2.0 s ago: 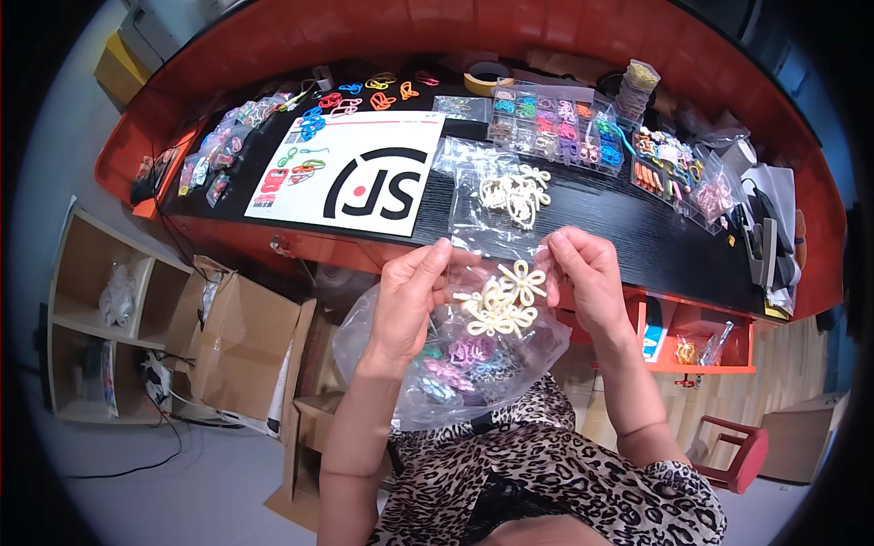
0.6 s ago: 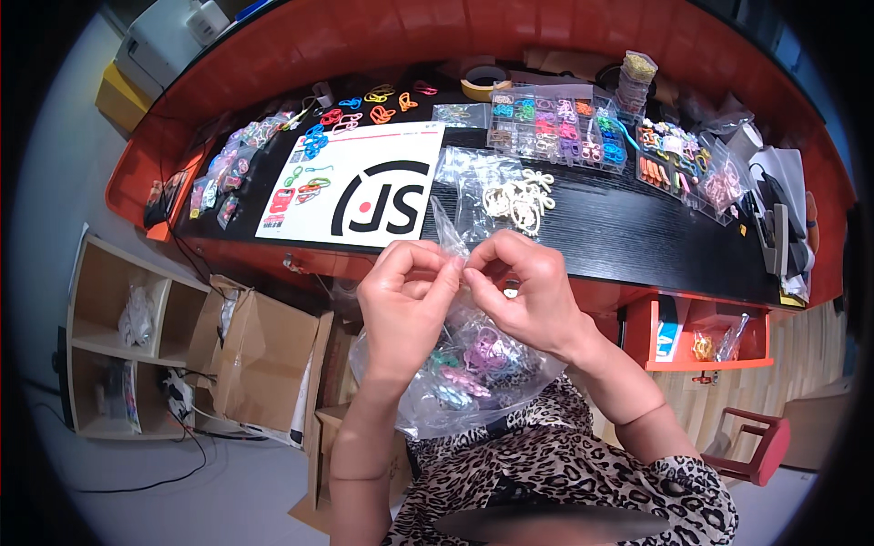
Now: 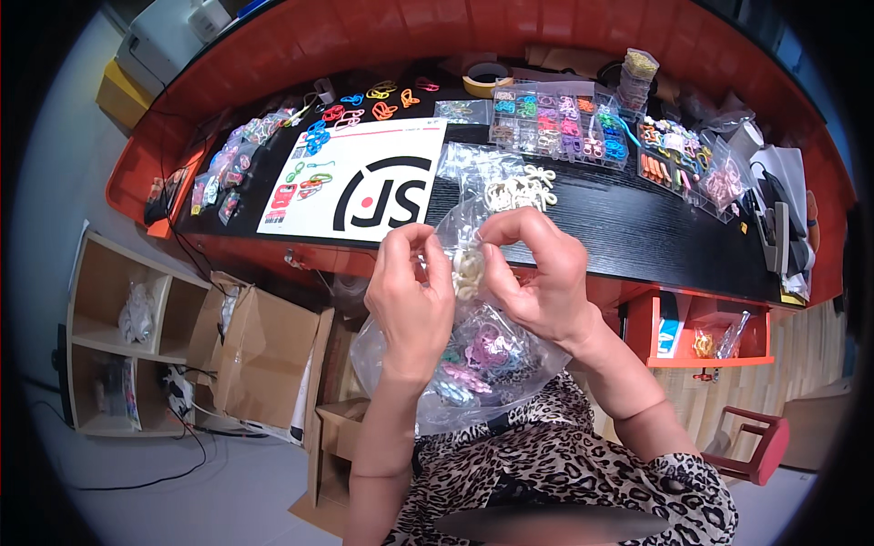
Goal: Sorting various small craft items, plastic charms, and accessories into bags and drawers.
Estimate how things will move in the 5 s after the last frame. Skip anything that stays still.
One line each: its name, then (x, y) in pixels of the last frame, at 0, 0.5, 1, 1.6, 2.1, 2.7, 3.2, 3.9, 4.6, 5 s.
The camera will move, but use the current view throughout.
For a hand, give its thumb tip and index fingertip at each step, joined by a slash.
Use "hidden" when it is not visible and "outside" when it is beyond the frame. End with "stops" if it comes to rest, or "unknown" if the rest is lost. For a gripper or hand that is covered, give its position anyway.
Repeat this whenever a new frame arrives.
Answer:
small clear bag of cream flower charms: (466, 265) (475, 311) (450, 326) (434, 340) (446, 311) (447, 301) (454, 286) (441, 285) (383, 278) (428, 286)
cream flower charm: (539, 179) (539, 179) (539, 179) (539, 179) (539, 179) (544, 177) (571, 200) (562, 187) (478, 256) hidden
left hand: (433, 241)/(426, 234) (451, 278)/(450, 269) (425, 272)/(428, 278) (447, 298)/(448, 296) (501, 329)/(438, 265) (482, 328)/(447, 274) (488, 321)/(454, 266) (500, 304)/(467, 255) (518, 271)/(427, 224) (476, 245)/(489, 229)
right hand: (490, 250)/(499, 243) (526, 219)/(510, 214) (500, 264)/(497, 262) (492, 305)/(497, 300) (485, 289)/(494, 294) (560, 196)/(557, 174) (581, 213)/(583, 191) (568, 199)/(559, 197) (524, 239)/(510, 226) (535, 196)/(514, 211)

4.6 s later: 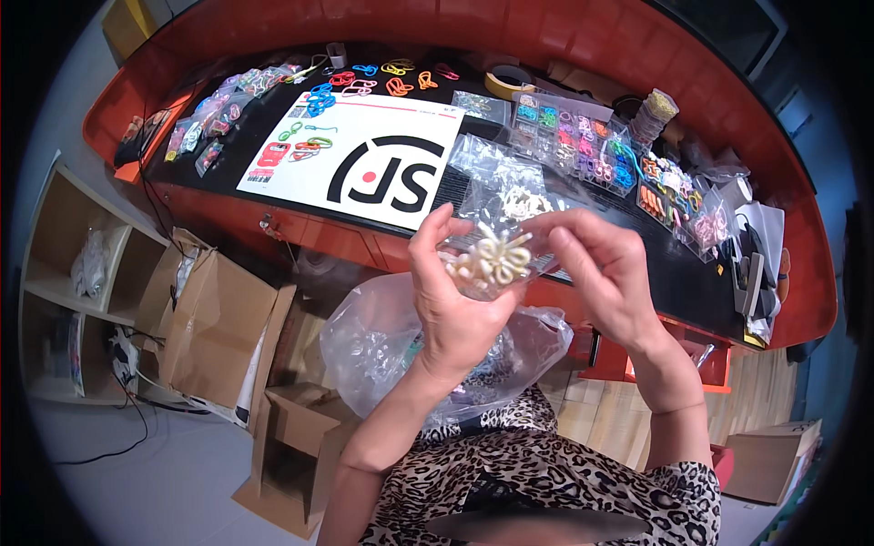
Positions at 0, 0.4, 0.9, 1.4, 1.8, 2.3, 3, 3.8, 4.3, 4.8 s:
small clear bag of cream flower charms: (486, 262) (512, 276) (504, 299) (498, 299) (491, 307) (490, 361) (476, 374) (465, 363) stops
large translucent plastic bag: (437, 348) (437, 348) (437, 348) (437, 348) (437, 348) (437, 348) (437, 330) (410, 337) (437, 343) (458, 346)
left hand: (527, 276)/(446, 211) (496, 242)/(503, 228) (474, 231)/(489, 231) (480, 260)/(473, 242) (480, 271)/(465, 207) (419, 339)/(397, 277) (349, 308)/(347, 296) (325, 321)/(322, 305) (346, 351)/(313, 322) (376, 364)/(352, 306)
right hand: (550, 245)/(535, 229) (566, 205)/(538, 216) (534, 245)/(515, 227) (552, 262)/(530, 261) (523, 284)/(520, 291) (506, 354)/(502, 346) (464, 347)/(462, 332) (403, 307)/(385, 303) (448, 373)/(438, 352) (542, 231)/(542, 206)

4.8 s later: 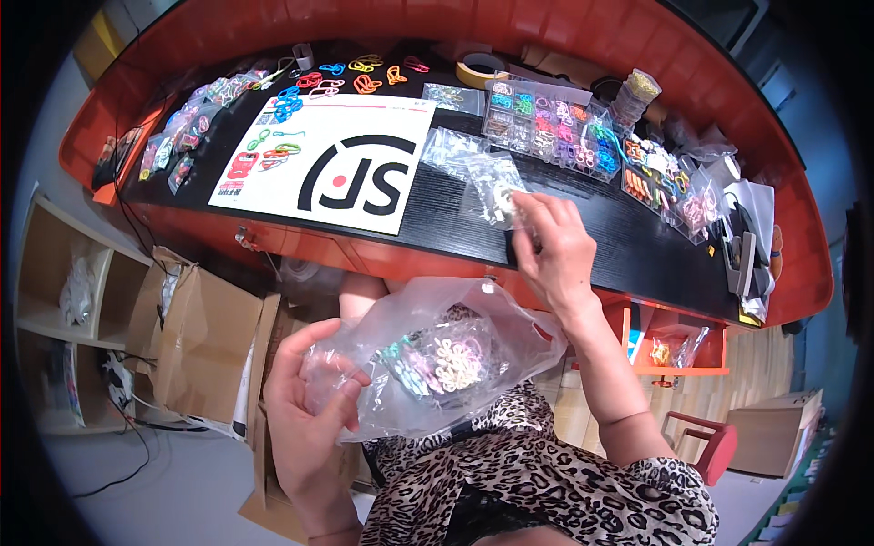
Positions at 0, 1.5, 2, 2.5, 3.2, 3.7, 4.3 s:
small clear bag of ivory openwork charms: (500, 202) (389, 342) (389, 342) hidden hidden hidden hidden
large translucent plastic bag: (434, 358) (405, 365) (326, 379) (348, 404) (371, 348) (340, 349) (110, 337)
left hand: (355, 379)/(325, 320) (350, 394)/(317, 310) (337, 405)/(291, 323) (376, 498)/(318, 391) (389, 419)/(315, 338) (397, 321)/(398, 311) (121, 344)/(115, 347)
right hand: (521, 224)/(520, 198) (515, 229)/(504, 217) (492, 180)/(493, 150) (515, 354)/(487, 309) (475, 353)/(461, 341) (421, 325)/(383, 310) (474, 227)/(449, 207)

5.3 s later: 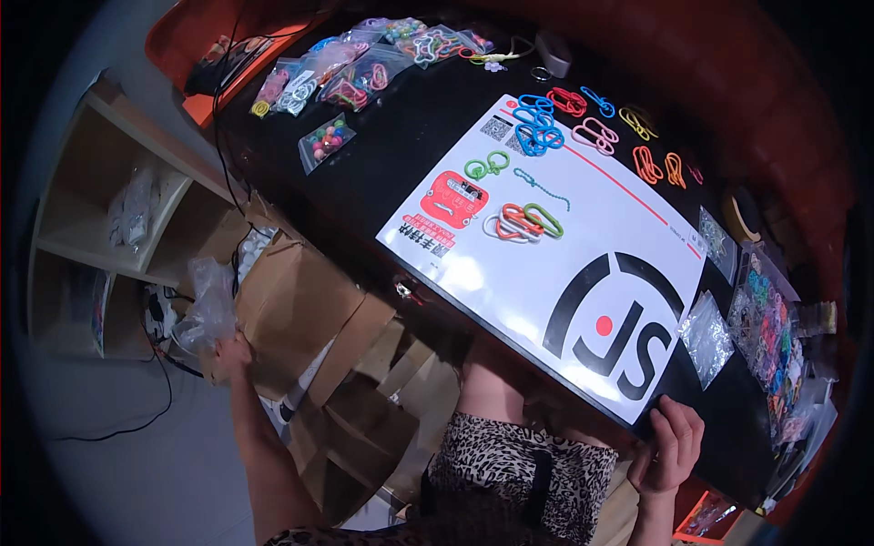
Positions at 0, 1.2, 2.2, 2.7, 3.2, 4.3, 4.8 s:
stack of small empty zip bags: (706, 339) (706, 339) (685, 332) (721, 374) (721, 378) (707, 375) (707, 375)
red drawer with packets and a blue card: (707, 516) (707, 516) (707, 516) (707, 516) (707, 516) (706, 486) hidden
left hand: (237, 330)/(227, 326) (565, 236)/(580, 215) (656, 315)/(663, 278) (696, 368)/(714, 345) (692, 368)/(711, 372) (673, 371)/(693, 355) (590, 351)/(612, 325)
right hand: (656, 431)/(660, 410) (637, 422)/(653, 401) (668, 372)/(695, 345) (714, 386)/(749, 362) (698, 409)/(714, 395) (696, 491)/(714, 487) (735, 493)/(751, 483)

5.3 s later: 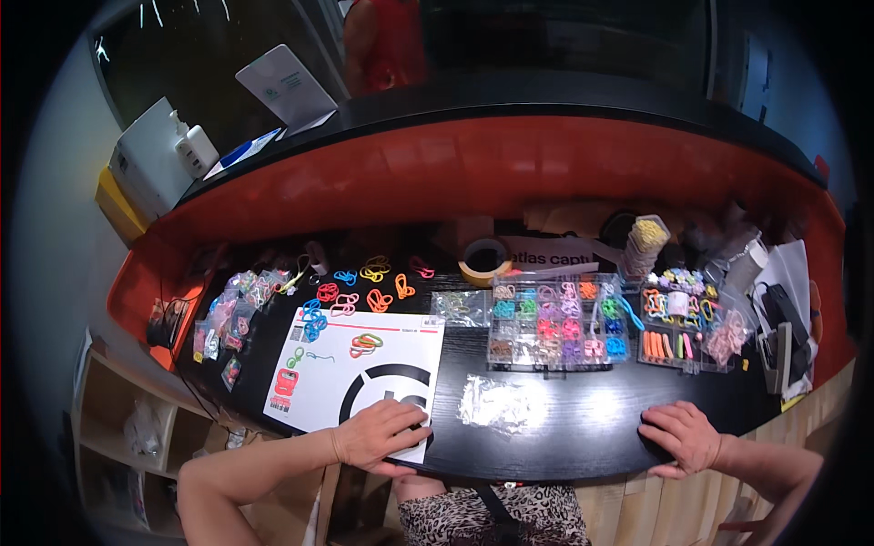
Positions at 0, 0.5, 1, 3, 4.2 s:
red drawer with bags of colorful clips: hidden hidden hidden (308, 427) (313, 454)
left hand: (411, 469)/(428, 430) (421, 478)/(440, 440) (431, 487)/(451, 452) (425, 440)/(407, 424) (323, 489)/(309, 472)
right hand: (650, 472)/(646, 430) (664, 476)/(659, 434) (666, 480)/(660, 437) (626, 463)/(630, 406) (632, 461)/(641, 404)

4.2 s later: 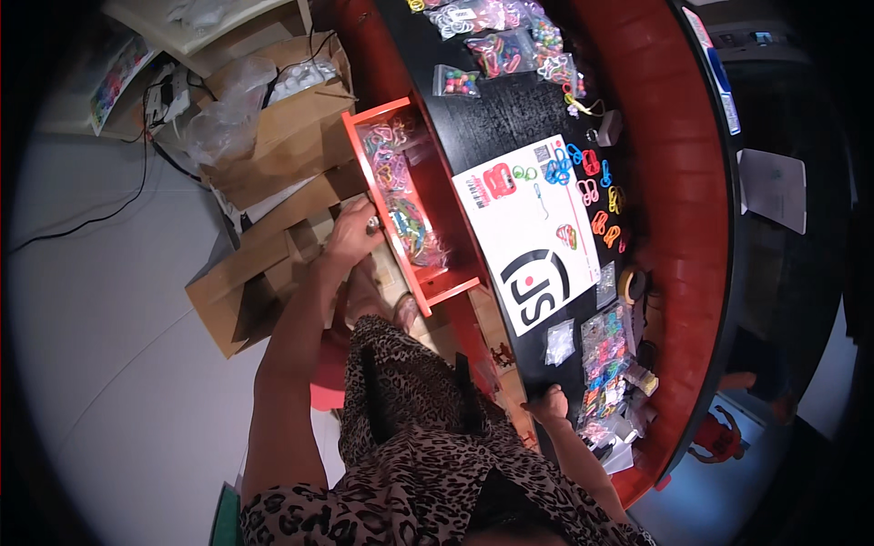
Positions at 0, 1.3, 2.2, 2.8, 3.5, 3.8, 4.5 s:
red drawer with bags of colorful clips: (414, 205) (397, 211) stops
small clear bag of pink and orange clips: (432, 254) (432, 254) (432, 254) (432, 254) (412, 279) (405, 278) (414, 273)
left hand: (378, 229)/(381, 203) (345, 247)/(347, 222) (404, 295)/(367, 265) (402, 295)/(364, 262) stops
right hand: (519, 407)/(551, 392) (523, 407)/(552, 392) (534, 402)/(561, 388) (474, 354)/(479, 349) (411, 273)/(403, 270) (413, 276)/(409, 270) (428, 270)/(420, 264)

